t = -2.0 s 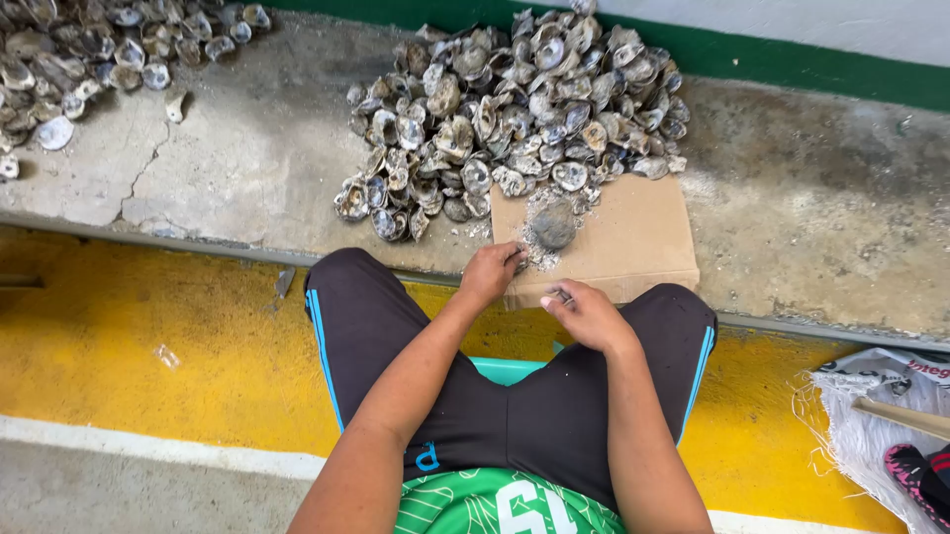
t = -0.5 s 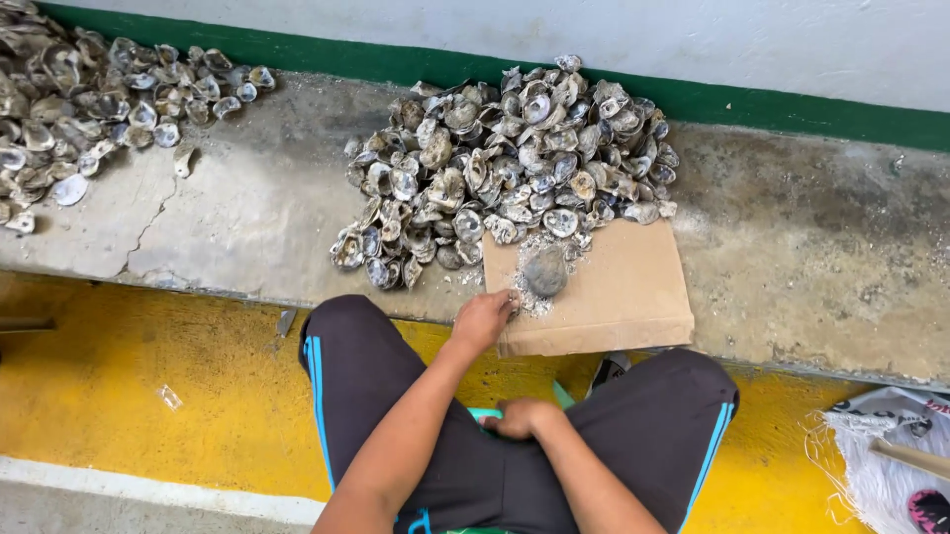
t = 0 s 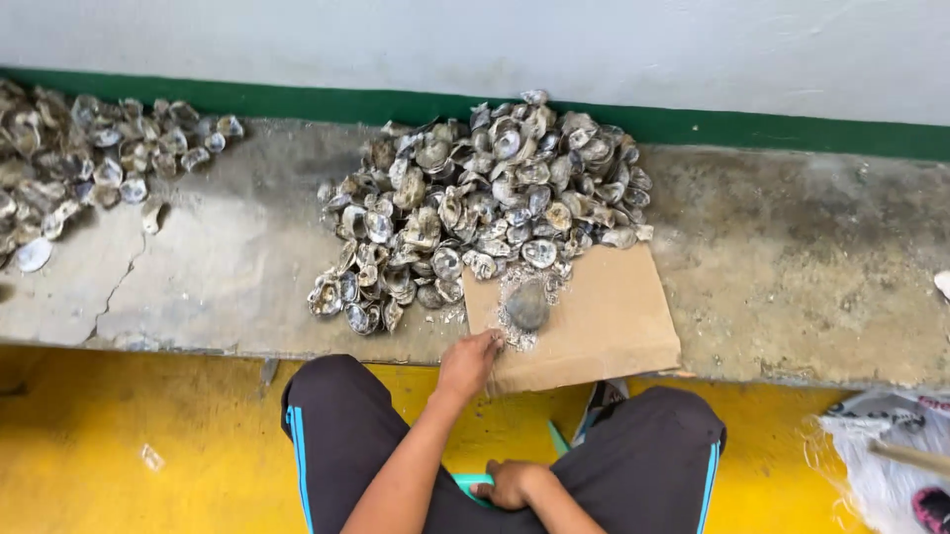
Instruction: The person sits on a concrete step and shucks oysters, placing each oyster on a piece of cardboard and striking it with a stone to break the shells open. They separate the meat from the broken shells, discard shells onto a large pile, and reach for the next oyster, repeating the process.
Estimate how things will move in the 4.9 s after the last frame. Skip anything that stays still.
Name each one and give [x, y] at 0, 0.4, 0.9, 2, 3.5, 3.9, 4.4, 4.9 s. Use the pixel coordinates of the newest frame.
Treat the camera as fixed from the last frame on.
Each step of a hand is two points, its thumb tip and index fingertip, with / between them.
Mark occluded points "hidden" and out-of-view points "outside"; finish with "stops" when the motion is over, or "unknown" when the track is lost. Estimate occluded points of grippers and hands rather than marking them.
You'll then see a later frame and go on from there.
teal plastic stool: [473, 485] [521, 474] [524, 472] [524, 474] hidden hidden hidden hidden
right hand: [468, 478]/[486, 459] [479, 481]/[491, 445] [486, 480]/[494, 464] [487, 477]/[491, 469] [463, 486]/[458, 470] [455, 487]/[448, 463] [476, 477]/[477, 470] [477, 478]/[471, 464]

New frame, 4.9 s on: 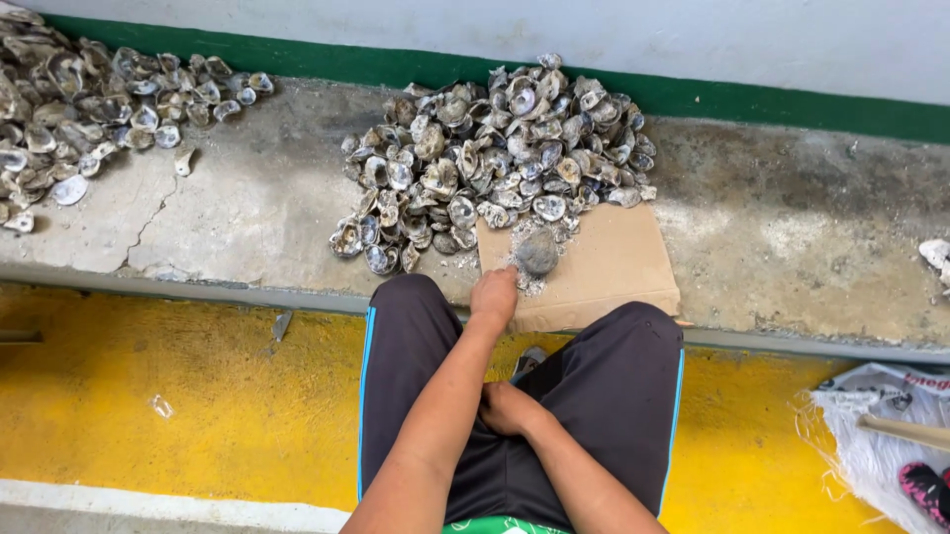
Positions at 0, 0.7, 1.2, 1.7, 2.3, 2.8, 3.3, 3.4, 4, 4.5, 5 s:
round grey stone: [536, 252] [536, 252] [536, 252] [530, 249] [537, 255] [510, 263] [509, 266] [511, 261] [520, 249] [516, 256] [512, 267]
left hand: [512, 278]/[512, 276] [517, 280]/[510, 281] [509, 264]/[503, 271] [510, 277]/[509, 280] [515, 281]/[512, 282] [510, 291]/[510, 290] [507, 291]/[512, 288] [510, 288]/[512, 289] [516, 290]/[517, 289] [515, 294]/[515, 288] [507, 296]/[512, 296]
right hand: [479, 408]/[474, 398] [493, 397]/[490, 390] [543, 282]/[547, 260] [519, 265]/[535, 226] [548, 242]/[538, 239] [504, 281]/[528, 234] [504, 283]/[514, 245] [507, 280]/[516, 242] [512, 264]/[528, 227] [508, 275]/[522, 237] [507, 284]/[519, 245]

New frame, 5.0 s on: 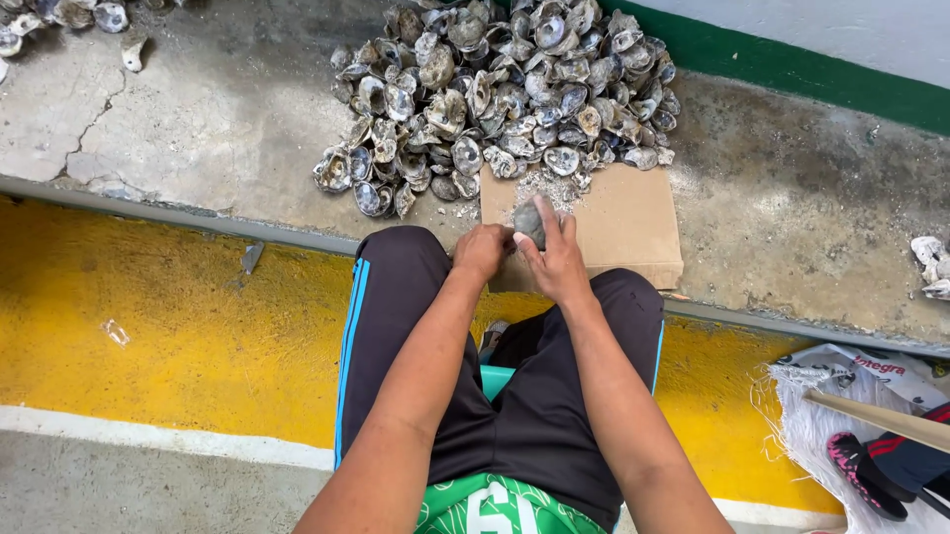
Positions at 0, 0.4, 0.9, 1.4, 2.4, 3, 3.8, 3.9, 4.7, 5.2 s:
round grey stone: [530, 224] [525, 223] [591, 220] [590, 215] [571, 217] [582, 207] stops
thin metal nail: hidden hidden [502, 210] hidden hidden [538, 230] [554, 220] [554, 222] [547, 216] [537, 226]
left hand: [505, 244]/[509, 244] [503, 242]/[503, 240] [510, 218]/[508, 222] [486, 197]/[500, 207] [522, 237]/[516, 239] [519, 252]/[520, 235] [506, 251]/[511, 218] [509, 250]/[509, 220] [497, 211]/[514, 209] [494, 207]/[515, 211]
right hand: [517, 239]/[537, 197] [514, 241]/[535, 198] [611, 211]/[588, 213] [608, 210]/[584, 210] [552, 235]/[584, 202] [532, 230]/[532, 222] [546, 216]/[547, 217] [545, 218]/[545, 218] [557, 214]/[556, 214] [541, 225]/[541, 225]

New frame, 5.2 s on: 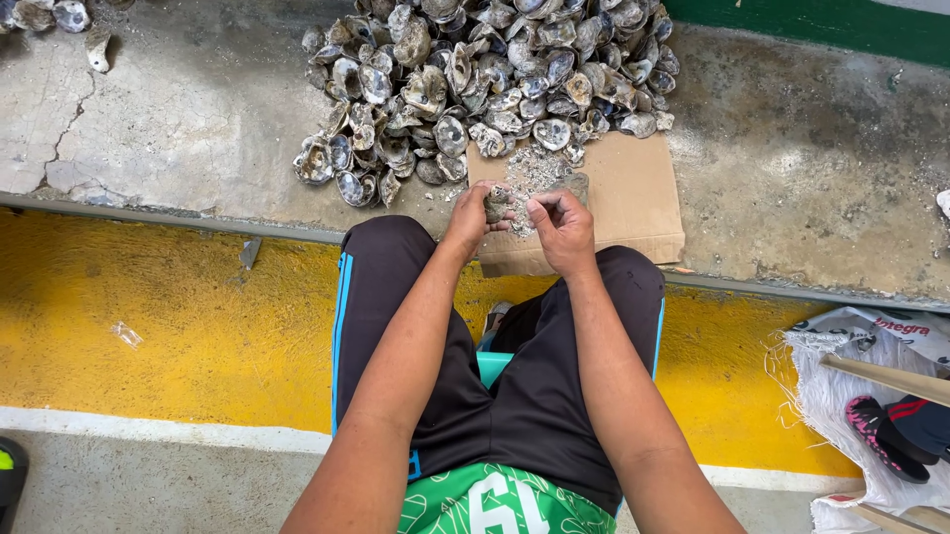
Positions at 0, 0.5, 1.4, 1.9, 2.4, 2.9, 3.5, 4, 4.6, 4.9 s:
grey-brown oyster shell: [499, 206] [503, 210] [516, 219] [494, 195] [492, 222] [497, 218] [497, 219] [499, 218] [511, 217] [492, 212]
thin metal nail: [527, 205] [518, 216] hidden hidden hidden [536, 223] hidden hidden [516, 216] [484, 171]
left hand: [484, 184]/[507, 187] [488, 188]/[508, 188] [513, 206]/[516, 207] [505, 205]/[498, 177] [494, 243]/[495, 192] [501, 239]/[495, 199] [497, 237]/[493, 205] [498, 237]/[496, 200] [503, 220]/[509, 208] [493, 182]/[496, 185]
right hand: [531, 204]/[532, 204] [524, 213]/[519, 212] [517, 219]/[518, 216] [539, 210]/[538, 210] [537, 211]/[537, 210] [525, 219]/[525, 218] [504, 224]/[509, 229] [513, 225]/[516, 227] [511, 218]/[511, 209] [553, 192]/[555, 181]

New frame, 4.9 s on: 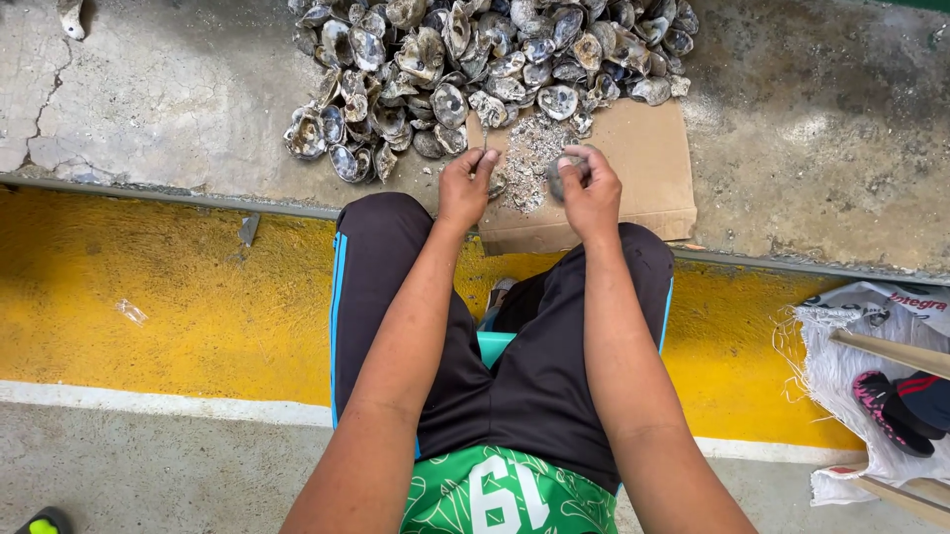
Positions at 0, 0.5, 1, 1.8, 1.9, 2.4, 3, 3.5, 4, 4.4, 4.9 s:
grey-brown oyster shell: [494, 188] [494, 188] [496, 188] [525, 170] [522, 167] [665, 143] [714, 165] [704, 157] hidden hidden hidden
thin metal nail: [485, 142] [463, 136] [489, 149] [482, 145] [499, 142] hidden hidden hidden hidden hidden hidden
left hand: [495, 154]/[498, 157] [469, 147]/[480, 166] [504, 198]/[486, 180] [513, 164]/[508, 161] [528, 182]/[515, 159] [525, 191]/[502, 185] [522, 197]/[505, 186] [522, 201]/[505, 191] [521, 190]/[508, 176] [538, 208]/[516, 207] [517, 212]/[501, 204]
right hand: [559, 165]/[562, 152] [549, 169]/[548, 162] [545, 171]/[543, 164] [529, 177]/[535, 152] [530, 176]/[535, 148] [660, 155]/[680, 122] [735, 158]/[715, 159] [726, 154]/[703, 147] [497, 156]/[498, 143] [557, 181]/[556, 171] [546, 188]/[543, 188]

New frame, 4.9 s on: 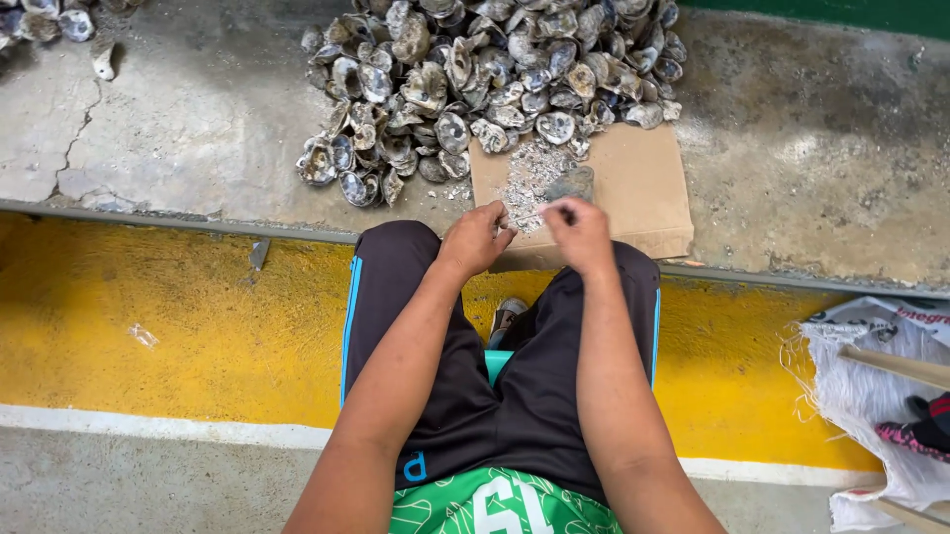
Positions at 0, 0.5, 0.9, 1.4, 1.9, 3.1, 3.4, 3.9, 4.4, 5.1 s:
round grey stone: [572, 187] [572, 187] [572, 187] [572, 187] [572, 187] [557, 196] [559, 188] [569, 199] [542, 204] [521, 211]
small oyster shell: hidden hidden hidden [581, 152] [546, 182] [507, 231] [509, 232] [512, 232] [516, 233] hidden
left hand: [514, 232]/[499, 225] [526, 238]/[524, 217] [526, 243]/[525, 238] [513, 235]/[513, 227] [505, 216]/[504, 214] [511, 224]/[508, 222] [510, 225]/[510, 224] [516, 225]/[517, 222] [502, 234]/[522, 223] [502, 235]/[508, 230]
right hand: [541, 209]/[539, 210] [546, 233]/[551, 239] [534, 219]/[539, 223] [574, 156]/[587, 148] [550, 174]/[550, 172] [549, 218]/[584, 166] [551, 212]/[586, 163] [580, 197]/[591, 165] [530, 219]/[587, 163] [517, 234]/[548, 178]

